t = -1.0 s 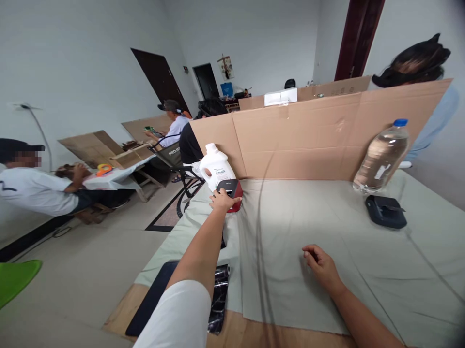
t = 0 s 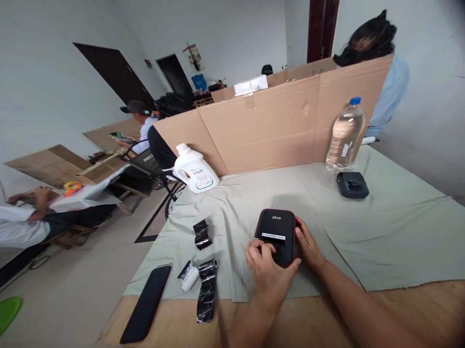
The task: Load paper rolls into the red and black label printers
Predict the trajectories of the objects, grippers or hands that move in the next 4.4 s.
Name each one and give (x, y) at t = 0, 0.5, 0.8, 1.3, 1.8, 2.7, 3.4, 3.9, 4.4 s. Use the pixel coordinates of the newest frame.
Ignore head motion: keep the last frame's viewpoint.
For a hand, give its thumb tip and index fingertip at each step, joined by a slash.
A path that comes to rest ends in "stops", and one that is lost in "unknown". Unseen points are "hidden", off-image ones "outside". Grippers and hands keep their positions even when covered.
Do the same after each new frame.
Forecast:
black paper roll: (201, 233) (201, 233) (201, 233) (201, 233) (201, 233) (201, 233) (201, 233) (203, 234) (238, 245)
black paper roll: hidden hidden hidden hidden (274, 237) (278, 235) (172, 257) (176, 249) (176, 249)
left hand: (295, 260)/(275, 253) (253, 249)/(250, 240) (257, 248)/(260, 224) (261, 252)/(254, 223) (261, 253)/(256, 223) (276, 240)/(280, 229) (184, 250)/(182, 242) (202, 231)/(204, 219) (236, 249)/(242, 234)
right hand: (297, 228)/(293, 217) (297, 240)/(293, 221) (280, 268)/(279, 255) (283, 261)/(282, 258) (284, 264)/(280, 245) (297, 254)/(289, 234) (295, 253)/(286, 235) stops

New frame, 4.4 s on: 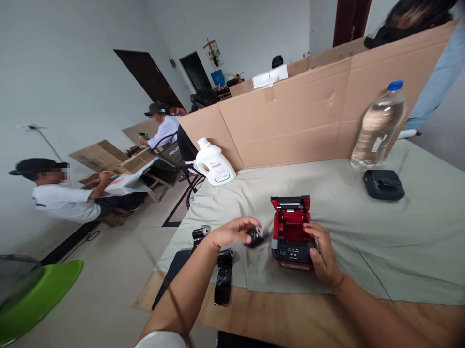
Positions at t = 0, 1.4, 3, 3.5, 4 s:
red and black label printer: (293, 238) (293, 233) (299, 237) (253, 206) (225, 188)
left hand: (252, 241)/(259, 227) (275, 236)/(283, 221) (282, 254)/(277, 220) unknown
right hand: (313, 248)/(305, 231) (296, 260)/(296, 248) (322, 230)/(314, 220) (299, 238)/(297, 228) (297, 240)/(296, 230)

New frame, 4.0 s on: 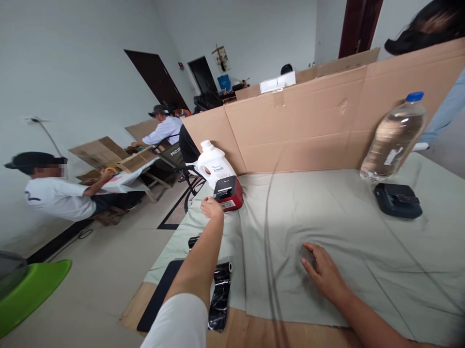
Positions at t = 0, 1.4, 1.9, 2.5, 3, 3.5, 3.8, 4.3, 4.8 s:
small black label printer: (397, 200) (377, 197) (290, 253) (300, 261) (303, 262) (304, 262) (308, 267) (304, 268) (307, 270)
left hand: (219, 188)/(215, 185) (281, 241)/(281, 241) (285, 258)/(273, 229) (293, 261)/(288, 232) (289, 254)/(289, 235) (290, 254)/(289, 235) (295, 262)/(295, 240) (283, 252)/(286, 244) (311, 263)/(311, 271)
right hand: (304, 258)/(303, 246) (369, 202)/(385, 194) (288, 278)/(298, 247) (302, 259)/(310, 235) (303, 259)/(310, 234) (311, 264)/(310, 234) (320, 243)/(314, 248) (314, 246)/(310, 247) (315, 247)/(311, 247)

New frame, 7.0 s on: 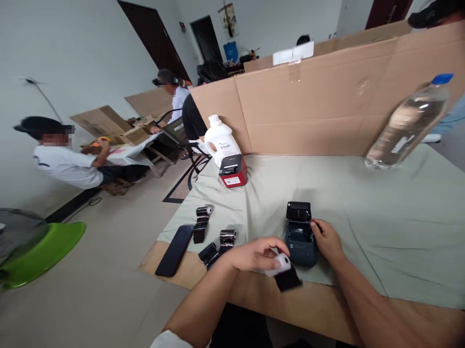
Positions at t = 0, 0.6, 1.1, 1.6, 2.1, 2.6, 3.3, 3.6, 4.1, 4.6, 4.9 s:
small black label printer: (301, 239) (302, 239) (302, 240) (302, 240) (300, 239) (300, 238) (301, 242) (301, 242) (301, 245) (295, 232) (298, 227)
white paper roll: (281, 264) (307, 235) (305, 228) (303, 230) (300, 229) (300, 230) hidden hidden hidden hidden hidden
left hand: (283, 267)/(288, 257) (307, 240)/(313, 231) (302, 234)/(307, 233) (301, 228)/(302, 236) (291, 219)/(295, 224) (280, 216)/(288, 207) (299, 229)/(301, 217) (300, 231)/(301, 218) (301, 239)/(302, 221) (292, 221)/(290, 212) (288, 214)/(287, 209)
right hand: (312, 223)/(308, 223) (312, 222)/(308, 223) (313, 230)/(312, 217) (309, 239)/(303, 233) (307, 241)/(303, 239) (304, 245)/(304, 246) (308, 229)/(311, 223) (305, 237)/(308, 224) (304, 242)/(302, 222) (308, 228)/(302, 218) (311, 224)/(304, 217)

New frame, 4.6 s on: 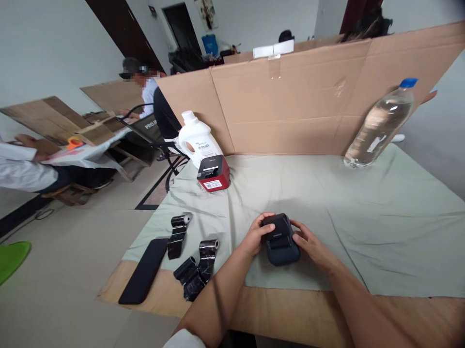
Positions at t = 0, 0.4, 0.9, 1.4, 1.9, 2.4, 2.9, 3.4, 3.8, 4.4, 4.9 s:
red and black label printer: (214, 173) (214, 173) (214, 173) (214, 173) (217, 175) (219, 174) (281, 218) (287, 232) stops
small black label printer: (280, 239) (283, 232) (362, 182) (373, 186) stops
left hand: (276, 227)/(275, 216) (272, 219)/(271, 213) (280, 224)/(277, 224) (292, 253)/(294, 243) (223, 158)/(214, 162) (229, 172)/(214, 165) (294, 232)/(279, 212) (291, 252)/(278, 230) (267, 240)/(271, 209) (264, 240)/(260, 203) (265, 240)/(265, 208)
right hand: (293, 233)/(287, 222) (295, 229)/(289, 220) (370, 177)/(366, 180) unknown

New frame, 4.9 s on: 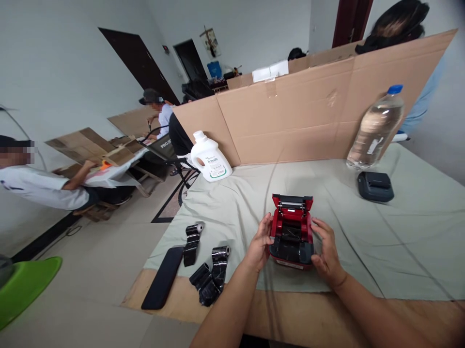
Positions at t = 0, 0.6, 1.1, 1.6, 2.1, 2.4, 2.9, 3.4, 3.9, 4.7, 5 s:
black paper roll: (291, 234) (297, 235) (276, 228) (214, 233) stops
black paper roll: (194, 236) (194, 236) (194, 236) (194, 236) (195, 238) (216, 250) (296, 233) (298, 239) (294, 237) hidden hidden
left hand: (272, 243)/(271, 214) (296, 233)/(301, 233) (282, 231)/(281, 221) (212, 228)/(213, 221) (194, 236)/(201, 225) (209, 256)/(226, 239) (293, 236)/(300, 226) (300, 241)/(302, 227) (297, 247)/(287, 215) (294, 248)/(294, 234) (293, 248)/(294, 235)
right hand: (312, 256)/(309, 227) (318, 236)/(313, 222) (314, 235)/(311, 222) (314, 235)/(311, 223) (313, 235)/(311, 223) (314, 234)/(311, 223) (314, 234)/(311, 224) (314, 234)/(312, 223) (318, 214)/(310, 201) (312, 247)/(303, 242) (312, 247)/(303, 243)

